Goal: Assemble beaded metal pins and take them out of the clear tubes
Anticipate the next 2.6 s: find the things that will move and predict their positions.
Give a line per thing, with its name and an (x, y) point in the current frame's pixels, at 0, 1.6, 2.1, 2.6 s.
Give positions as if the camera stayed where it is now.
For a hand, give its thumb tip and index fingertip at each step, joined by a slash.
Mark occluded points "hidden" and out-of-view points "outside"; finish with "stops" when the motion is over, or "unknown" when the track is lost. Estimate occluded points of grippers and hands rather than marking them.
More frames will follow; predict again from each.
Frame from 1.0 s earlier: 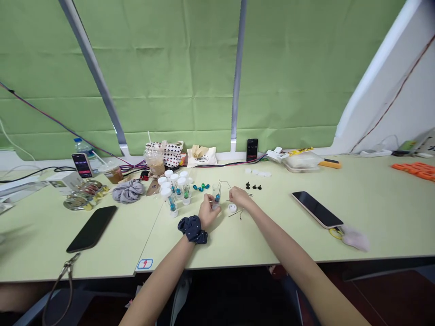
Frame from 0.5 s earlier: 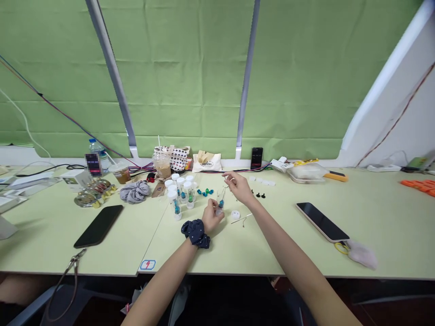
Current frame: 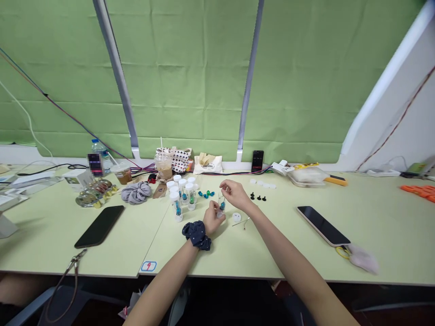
white tube cap: (273, 187) (266, 182) (249, 176) (221, 193)
right hand: (224, 190)/(220, 188) (265, 184)/(267, 180) (248, 175)/(249, 176) (216, 199)/(216, 195)

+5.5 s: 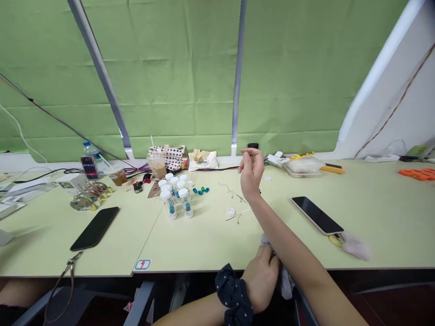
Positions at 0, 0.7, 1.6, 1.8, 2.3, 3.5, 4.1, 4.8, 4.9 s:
grey fabric scrunchie: (280, 267) (289, 269) stops
green bead piece: (203, 189) (203, 189) hidden hidden (210, 196) (223, 198) (222, 197) stops
beaded metal pin: (237, 196) (237, 196) (237, 196) (237, 196) (234, 196) (225, 193) (221, 191) (217, 189) (217, 189)
left hand: (275, 271)/(286, 266) (233, 211)/(236, 205) (208, 191)/(210, 189) (208, 195)/(211, 190) (209, 198)/(212, 195) (226, 201)/(223, 198) (227, 202)/(228, 199) (223, 199)/(223, 193) (223, 199)/(223, 193)

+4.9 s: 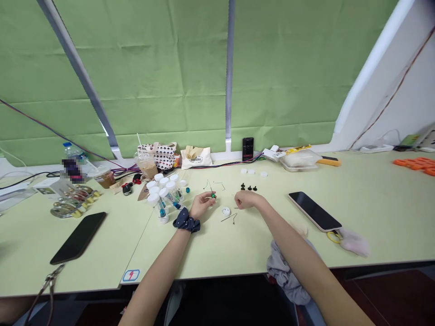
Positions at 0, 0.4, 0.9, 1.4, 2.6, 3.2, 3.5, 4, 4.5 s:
green bead piece: (213, 196) (216, 200) (220, 206) (222, 209) stops
beaded metal pin: (211, 188) (214, 192) (217, 197) (219, 201) hidden hidden hidden hidden hidden
left hand: (216, 200)/(217, 193) (220, 205)/(218, 200) (225, 212)/(218, 206) (228, 214)/(220, 208) stops
right hand: (244, 207)/(241, 208) (232, 207)/(229, 208) (233, 207)/(231, 207) (235, 205)/(233, 207) (235, 207)/(231, 207) (238, 206)/(234, 207) (237, 206)/(233, 206) (237, 207)/(233, 207) (237, 207)/(230, 208)

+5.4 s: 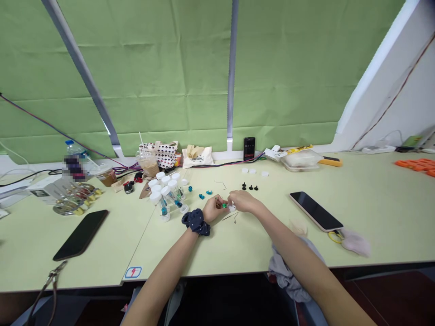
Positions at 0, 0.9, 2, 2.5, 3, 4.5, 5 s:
green bead piece: (224, 206) (218, 198) stops
left hand: (231, 210)/(223, 205) (223, 202)/(221, 198) stops
right hand: (236, 205)/(231, 206) (227, 196)/(220, 196) (224, 198)/(223, 199) (223, 197)/(221, 198) (220, 197)/(221, 199) stops

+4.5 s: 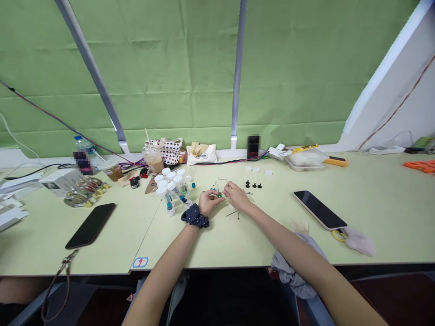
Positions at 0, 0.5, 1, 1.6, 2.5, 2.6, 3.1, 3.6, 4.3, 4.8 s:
green bead piece: (220, 196) (220, 196) (220, 196) (218, 194) (217, 191) (216, 191) (217, 190) (210, 192) (204, 196) (204, 196)
beaded metal pin: (217, 187) (218, 187) (218, 187) (216, 184) (215, 184) (215, 185) (215, 184) (211, 183) (204, 187) (203, 187)
left hand: (226, 199)/(221, 197) (225, 199)/(220, 196) (226, 199)/(221, 196) (224, 197)/(219, 195) (221, 192)/(220, 194) (221, 192)/(220, 194) (220, 192)/(219, 193) (216, 193)/(215, 192) (211, 199)/(208, 198) (209, 198)/(207, 198)
right hand: (224, 192)/(224, 194) (223, 192)/(223, 195) (224, 192)/(223, 195) (226, 192)/(222, 194) (225, 189)/(225, 192) (225, 189)/(225, 191) (224, 189)/(224, 191) (236, 188)/(236, 191) (238, 188)/(237, 191) (235, 194)/(235, 196)

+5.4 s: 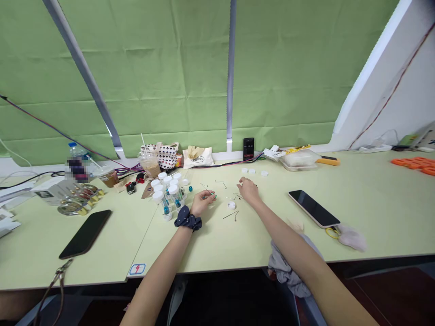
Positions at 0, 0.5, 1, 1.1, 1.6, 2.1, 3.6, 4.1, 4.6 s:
small black base: (241, 186) (239, 185) (220, 196) stops
right hand: (238, 186)/(240, 184) (240, 185)/(240, 186) (222, 196)/(223, 198) (223, 197)/(222, 198) (222, 198)/(221, 197) (221, 193)/(222, 192) (221, 190)/(223, 198) (221, 198)/(221, 192) (221, 189)/(220, 192)

